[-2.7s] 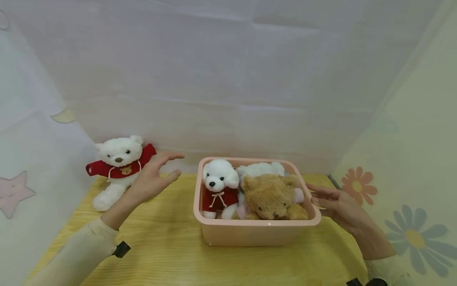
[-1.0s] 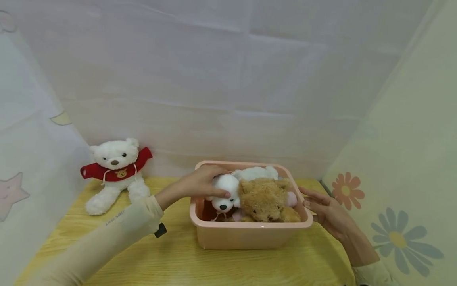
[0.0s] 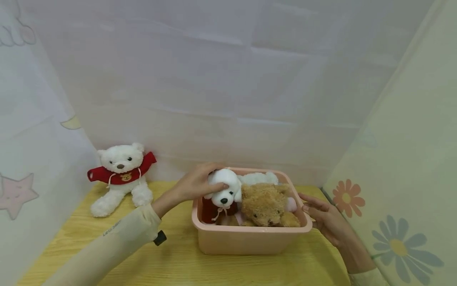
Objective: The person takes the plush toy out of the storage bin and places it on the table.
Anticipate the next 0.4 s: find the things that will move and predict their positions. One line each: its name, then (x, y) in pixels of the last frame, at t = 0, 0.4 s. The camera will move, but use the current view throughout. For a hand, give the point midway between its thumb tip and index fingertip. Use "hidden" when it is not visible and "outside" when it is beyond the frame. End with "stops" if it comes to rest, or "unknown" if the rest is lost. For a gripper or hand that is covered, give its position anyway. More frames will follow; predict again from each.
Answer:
white plush dog in red top: (222, 199) (222, 184)
left hand: (233, 180) (229, 161)

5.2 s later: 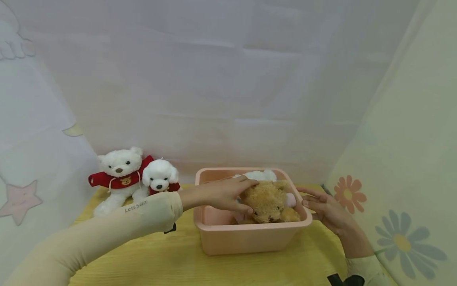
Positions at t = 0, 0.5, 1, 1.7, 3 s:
brown teddy bear in pink hoodie: (267, 203) (267, 203) (268, 203) (260, 196) (238, 175)
pink plastic storage bin: (251, 216) (251, 216) (251, 216) (241, 208) (237, 207)
left hand: (263, 198) (270, 198) (266, 196) (255, 186) (227, 151)
right hand: (307, 196) (307, 195) (307, 195) (299, 195) (295, 194)

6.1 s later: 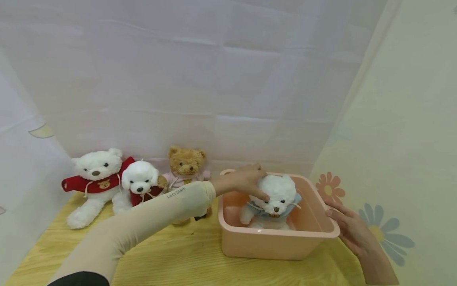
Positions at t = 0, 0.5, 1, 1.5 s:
white teddy bear in blue hoodie: hidden (273, 210) (273, 185) (232, 138)
pink plastic storage bin: hidden (274, 220) (279, 220) (303, 228)

